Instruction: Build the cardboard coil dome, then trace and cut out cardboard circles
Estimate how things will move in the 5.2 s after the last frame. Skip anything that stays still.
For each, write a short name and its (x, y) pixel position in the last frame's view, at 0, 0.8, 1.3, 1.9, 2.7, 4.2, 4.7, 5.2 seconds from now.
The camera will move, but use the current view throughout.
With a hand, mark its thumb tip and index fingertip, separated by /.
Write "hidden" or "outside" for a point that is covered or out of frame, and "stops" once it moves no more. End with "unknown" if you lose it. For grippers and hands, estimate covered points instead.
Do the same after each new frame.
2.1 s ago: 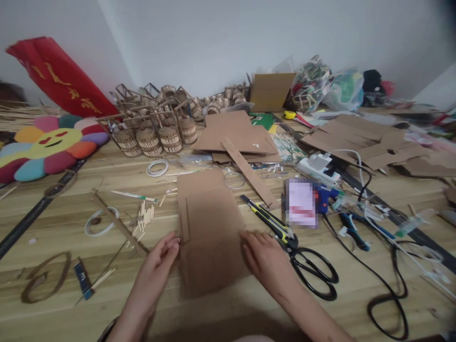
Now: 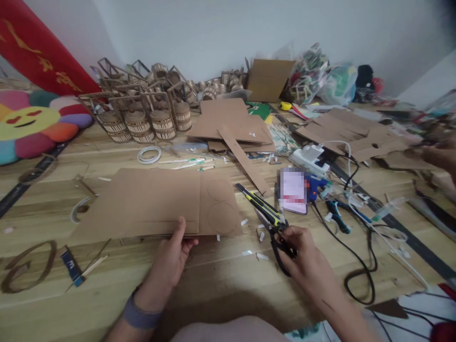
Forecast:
cardboard sheet with traced circles: (164, 203) (173, 207) (173, 207) (173, 207) (173, 207) (176, 199) (139, 217) (102, 252)
black-handled scissors: (278, 239) (210, 243) (220, 251) (208, 242) (212, 245) (245, 202) (262, 219) (224, 253)
left hand: (186, 213)/(187, 217) (213, 238)/(222, 245) (214, 252)/(215, 272) (202, 235)/(208, 266) (204, 239)/(215, 271) (184, 236)/(190, 242) (187, 220)/(207, 236) (186, 228)/(205, 243)
right hand: (279, 245)/(284, 237) (227, 252)/(218, 248) (228, 247)/(241, 260) (236, 249)/(235, 240) (236, 238)/(229, 236) (232, 203)/(239, 193) (258, 213)/(253, 209) (227, 259)/(210, 239)

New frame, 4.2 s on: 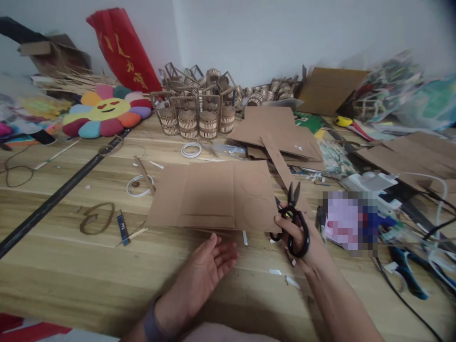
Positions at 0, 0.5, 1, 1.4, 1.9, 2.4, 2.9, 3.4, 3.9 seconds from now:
cardboard sheet with traced circles: (212, 196) (182, 203) (152, 224) (155, 225) (159, 228) (161, 228) (163, 229) (164, 230) (169, 231)
black-handled scissors: (293, 219) (313, 243) (263, 265) (259, 256) stops
left hand: (218, 233)/(221, 240) (226, 218)/(241, 240) (223, 225)/(237, 246) (226, 230)/(237, 254) (225, 232)/(234, 256) unknown
right hand: (273, 215)/(280, 206) (305, 235)/(296, 228) (265, 271)/(241, 245) (268, 263)/(240, 258) (261, 270)/(245, 270) (260, 264)/(249, 275) (258, 261)/(250, 272) (256, 259)/(248, 271) (260, 254)/(254, 281)

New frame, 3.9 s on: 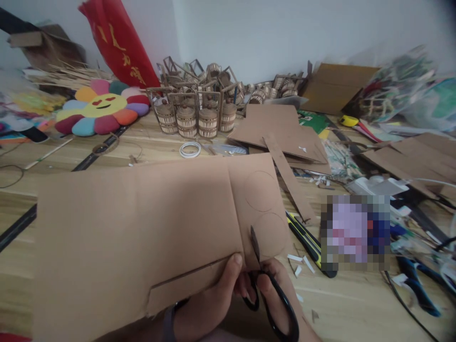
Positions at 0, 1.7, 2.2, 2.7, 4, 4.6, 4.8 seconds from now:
cardboard sheet with traced circles: (162, 242) hidden (177, 244) (173, 246) (129, 208) (250, 203) (255, 197)
black-handled scissors: (263, 276) (265, 283) (263, 277) (267, 279) (263, 290) (338, 262) (329, 268)
right hand: (263, 278)/(255, 302) (259, 280)/(243, 283) (264, 269)/(241, 285) (263, 271)/(252, 294) (263, 300)/(245, 283) (310, 244)/(315, 239) (299, 246)/(308, 248)

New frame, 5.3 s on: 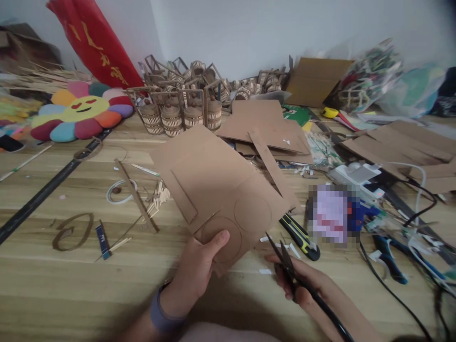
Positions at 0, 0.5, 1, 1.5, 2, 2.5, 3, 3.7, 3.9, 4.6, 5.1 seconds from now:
black-handled scissors: (294, 277) (285, 280) (275, 282) (274, 282) (273, 280) (273, 279) (272, 279) (271, 279) (271, 279) (267, 281) (265, 279)
left hand: (227, 233)/(230, 225) (228, 235)/(228, 221) (229, 238)/(228, 221) (230, 238)/(229, 222) (230, 238)/(229, 223) (231, 238)/(230, 224) (231, 240)/(232, 229) (233, 244)/(234, 230) (233, 244)/(233, 228) (228, 238)/(227, 237) (228, 238)/(225, 236)

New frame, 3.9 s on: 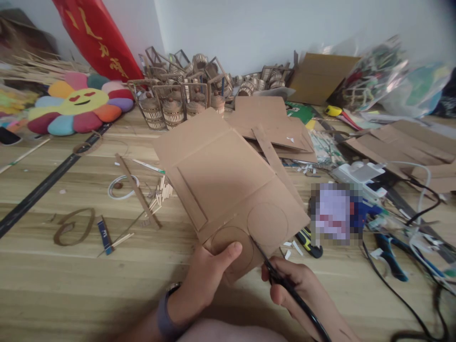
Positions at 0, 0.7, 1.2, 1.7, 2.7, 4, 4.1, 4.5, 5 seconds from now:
cardboard sheet with traced circles: (228, 186) (224, 182) (227, 186) (229, 185) (227, 191) (227, 187) (228, 188) (240, 193) (226, 213)
black-handled scissors: (276, 276) (273, 277) (271, 275) (271, 274) (270, 268) (267, 260) (267, 257) (276, 252) (255, 281)
small cardboard piece with one traced circle: hidden hidden hidden hidden hidden (246, 278) (244, 274) (238, 255) (231, 256)
left hand: (239, 240)/(238, 225) (235, 235)/(233, 234) (235, 235)/(230, 233) (235, 238)/(233, 232) (239, 238)/(237, 228) (256, 259)/(256, 250) (256, 262)/(255, 253) (250, 248)/(239, 227) (222, 224)/(233, 226)
right hand: (257, 287)/(268, 288) (262, 291)/(256, 285) (257, 287)/(259, 285) (263, 289)/(258, 289) (250, 268)/(267, 286) (253, 267)/(264, 276) (258, 260)/(264, 273) (276, 253)/(259, 248) (243, 300)/(230, 270)

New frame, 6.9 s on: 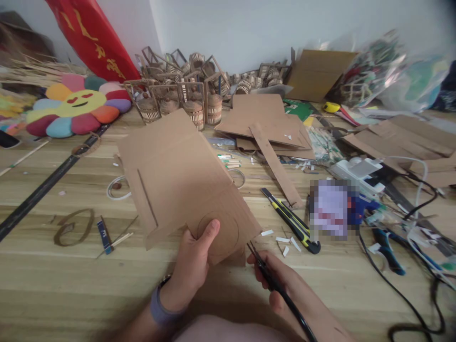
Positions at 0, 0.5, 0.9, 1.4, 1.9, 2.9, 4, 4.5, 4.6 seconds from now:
cardboard sheet with traced circles: (182, 185) (189, 188) (189, 187) (190, 185) (191, 185) (184, 181) (188, 184) (194, 191) (195, 194)
black-handled scissors: (271, 278) (268, 271) (266, 270) (267, 269) (265, 268) (269, 271) stops
left hand: (215, 218)/(206, 208) (218, 220)/(212, 209) (219, 222)/(215, 212) (223, 225)/(216, 216) (226, 227)/(224, 221) (224, 232)/(219, 220) (225, 232)/(219, 219) (224, 230)/(223, 224) (225, 231)/(224, 226)
right hand: (260, 295)/(247, 264) (264, 279)/(244, 262) (261, 284)/(249, 275) (250, 277)/(247, 271) (255, 281)/(248, 276) (259, 283)/(268, 283) (256, 286)/(251, 278) (258, 283)/(263, 281) (259, 282)/(263, 282)

